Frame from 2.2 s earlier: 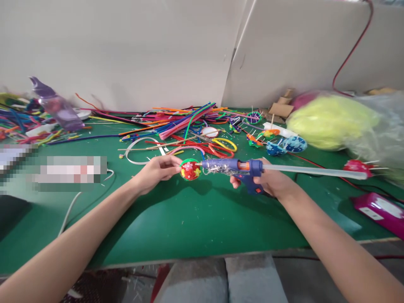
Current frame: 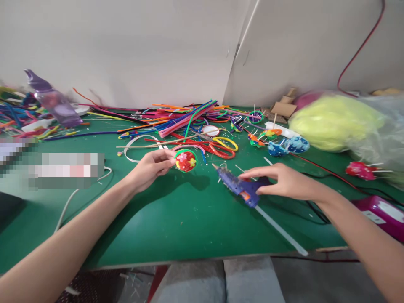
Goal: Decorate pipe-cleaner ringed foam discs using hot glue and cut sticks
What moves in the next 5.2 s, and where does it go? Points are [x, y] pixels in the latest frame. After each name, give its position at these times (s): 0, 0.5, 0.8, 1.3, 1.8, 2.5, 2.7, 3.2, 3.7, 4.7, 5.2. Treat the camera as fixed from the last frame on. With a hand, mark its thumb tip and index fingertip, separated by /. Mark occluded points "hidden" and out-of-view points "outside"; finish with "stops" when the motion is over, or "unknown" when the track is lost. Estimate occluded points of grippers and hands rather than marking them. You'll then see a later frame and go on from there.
red foam disc with green pipe-cleaner ring: [186, 161] [186, 161] [189, 166] [191, 171] stops
blue hot glue gun: [240, 187] [235, 195] stops
left hand: [178, 162]/[177, 159] [179, 162]/[177, 160] [182, 165]/[180, 164] [185, 169]/[182, 167] [186, 169]/[183, 167] [185, 169]/[183, 167] [185, 169]/[183, 167] [187, 171]/[185, 169] [187, 171]/[185, 170] [186, 171]/[183, 168] [186, 170]/[182, 168]
right hand: [253, 193]/[240, 179] [244, 148]/[235, 148] [227, 150]/[224, 152] [229, 152]/[226, 152] [229, 153]/[225, 153] [230, 153]/[225, 152] [228, 152]/[226, 154] [220, 161]/[218, 156] [213, 164]/[210, 161] [214, 164]/[211, 166] [216, 171]/[212, 179]

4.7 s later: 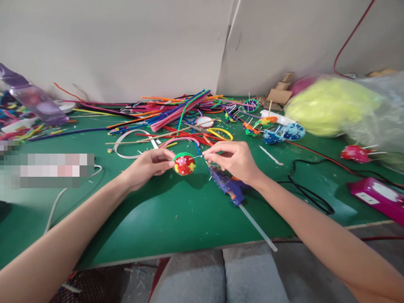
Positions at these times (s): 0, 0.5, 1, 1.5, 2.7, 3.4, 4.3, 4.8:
red foam disc with green pipe-cleaner ring: [184, 164] [184, 164] [183, 162] [184, 165] [181, 189] [179, 178] [184, 178] [182, 168]
left hand: [177, 164]/[175, 162] [177, 163]/[174, 161] [176, 162]/[173, 160] [177, 163]/[176, 163] [172, 183]/[173, 185] [170, 168]/[176, 172] [177, 173]/[178, 172] [175, 164]/[177, 165]
right hand: [206, 155]/[203, 157] [208, 163]/[205, 171] [212, 160]/[210, 165] [216, 149]/[213, 148] [228, 142]/[218, 146] [229, 141]/[221, 143] [215, 145]/[211, 145] [221, 157]/[219, 156]

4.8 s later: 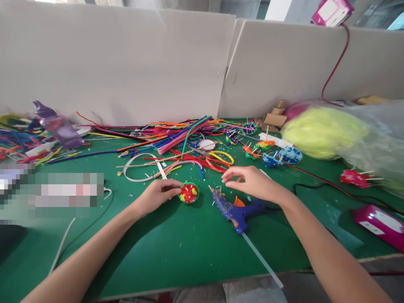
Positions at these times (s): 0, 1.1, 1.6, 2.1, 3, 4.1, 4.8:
red foam disc with green pipe-cleaner ring: [189, 193] [189, 191] [189, 189] [189, 189] [189, 190] [190, 192] [182, 178]
blue hot glue gun: [234, 211] [236, 188] [238, 190] [234, 189] [233, 189] [232, 187] [226, 207]
left hand: [182, 190]/[183, 189] [181, 190]/[183, 192] [182, 188]/[183, 191] [182, 189]/[183, 191] [183, 189]/[183, 192] [183, 190]/[183, 192] [177, 178]/[175, 179]
right hand: [225, 184]/[223, 181] [243, 198]/[231, 180] [251, 199]/[240, 201] [246, 198]/[236, 202] [245, 199]/[237, 203] [243, 196]/[238, 201] [245, 182]/[234, 180]

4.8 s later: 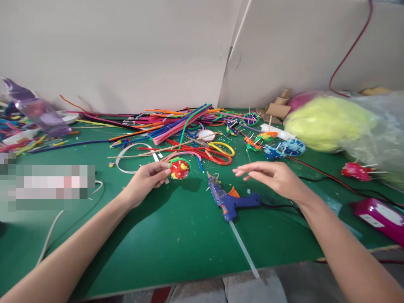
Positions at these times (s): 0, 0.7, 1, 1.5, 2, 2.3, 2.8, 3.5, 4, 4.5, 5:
right hand: [247, 174]/[235, 173] [209, 148]/[202, 148] [208, 151]/[202, 152] [206, 153]/[201, 156] [207, 151]/[202, 154] [208, 150]/[203, 152] [203, 151]/[199, 151] [198, 156]/[194, 156] [208, 153]/[202, 156] stops

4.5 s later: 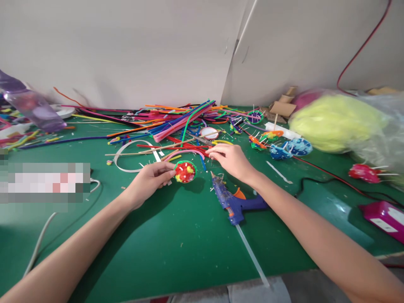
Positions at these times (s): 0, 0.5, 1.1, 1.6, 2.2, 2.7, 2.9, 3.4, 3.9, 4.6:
red foam disc with green pipe-cleaner ring: [185, 172] [185, 173] [186, 174] [186, 175] [187, 178] [186, 182] stops
short white stick: hidden hidden [199, 167] [196, 168] [197, 172] [196, 175] stops
left hand: [179, 172]/[178, 174] [179, 172]/[178, 174] [180, 174]/[179, 176] [181, 174]/[179, 177] [181, 175]/[183, 177] stops
right hand: [210, 153]/[204, 156] [211, 153]/[204, 157] [204, 155]/[201, 155] [202, 158]/[199, 158] [199, 161]/[193, 156] [196, 166]/[189, 158] stops

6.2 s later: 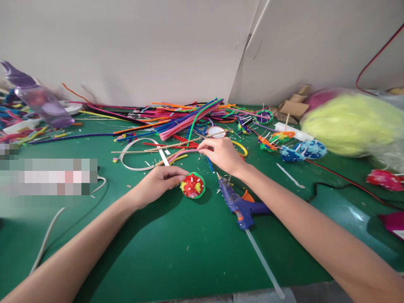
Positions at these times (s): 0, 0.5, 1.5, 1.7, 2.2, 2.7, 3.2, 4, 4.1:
right hand: [201, 149]/[196, 152] [205, 169]/[205, 167] [203, 171]/[202, 169] stops

